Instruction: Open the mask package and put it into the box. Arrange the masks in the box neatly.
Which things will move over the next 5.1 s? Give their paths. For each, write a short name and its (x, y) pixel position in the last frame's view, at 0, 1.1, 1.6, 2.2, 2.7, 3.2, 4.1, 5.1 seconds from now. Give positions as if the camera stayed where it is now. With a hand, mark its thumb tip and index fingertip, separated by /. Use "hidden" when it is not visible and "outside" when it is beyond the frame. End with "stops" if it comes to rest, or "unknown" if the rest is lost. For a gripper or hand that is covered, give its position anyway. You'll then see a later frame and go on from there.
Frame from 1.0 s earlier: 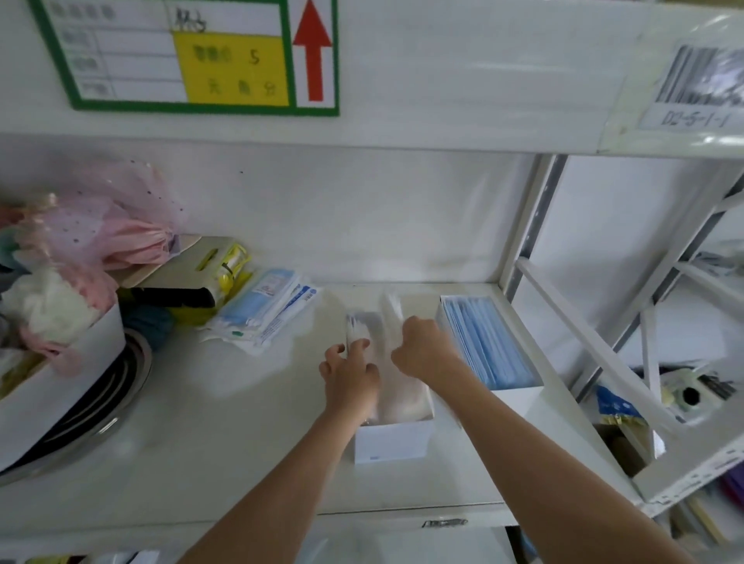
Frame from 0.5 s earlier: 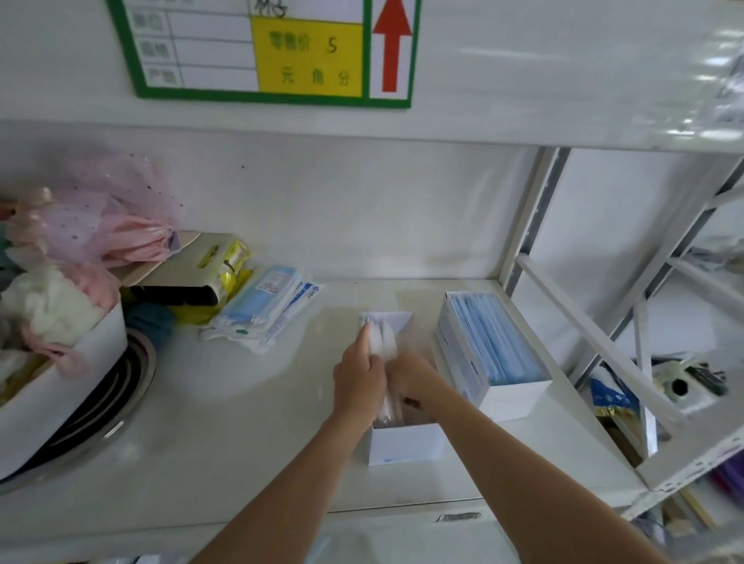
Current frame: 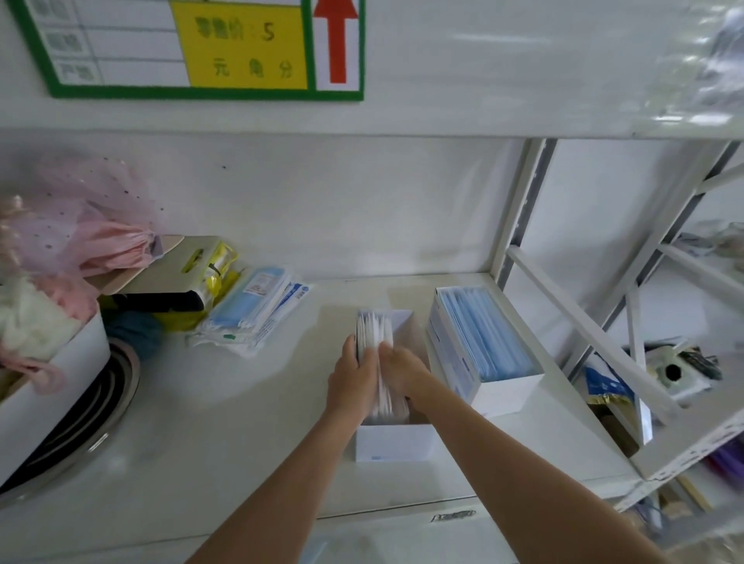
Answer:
white box of white masks: (394, 401) (354, 389) (385, 375) stops
white box of blue masks: (484, 347) (416, 357) (432, 355) stops
bunch of white masks: (380, 366) (358, 358) stops
mask package with clear blue side: (246, 302) (246, 302) (244, 299) (261, 303) (278, 317) (267, 320) (281, 388) (340, 377)
left hand: (369, 346)/(360, 331) (342, 348)/(316, 331) (224, 321)/(211, 322) (255, 350)/(243, 328) (253, 330)/(244, 337) (261, 342)/(236, 346) (241, 392)/(243, 388) (250, 388)/(239, 383)
right hand: (386, 350)/(380, 365) (395, 334)/(410, 325) (276, 319)/(281, 301) (255, 333)/(267, 335) (277, 358)/(278, 357) (259, 347)/(272, 353) (275, 391)/(304, 367) (312, 387)/(317, 353)

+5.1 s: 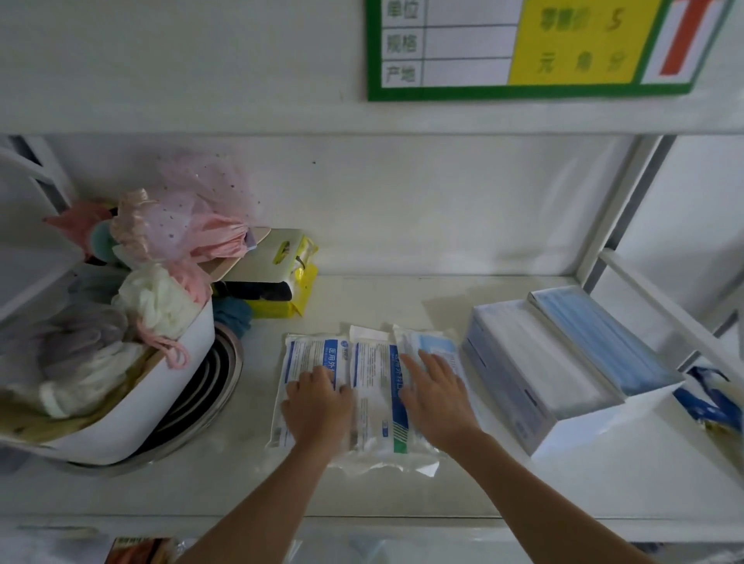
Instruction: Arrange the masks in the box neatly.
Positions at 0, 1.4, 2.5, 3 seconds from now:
white box of blue masks: (604, 351) (604, 351) (604, 351) (583, 358)
mask package with clear blue side: (432, 378) (416, 373) (473, 402) (473, 402)
left hand: (341, 380)/(329, 374) (400, 328)/(417, 322) (496, 347)/(480, 335) (495, 348)/(486, 317)
right hand: (401, 384)/(404, 350) (412, 368)/(422, 354) (522, 318)/(509, 299) (601, 349)/(593, 321)

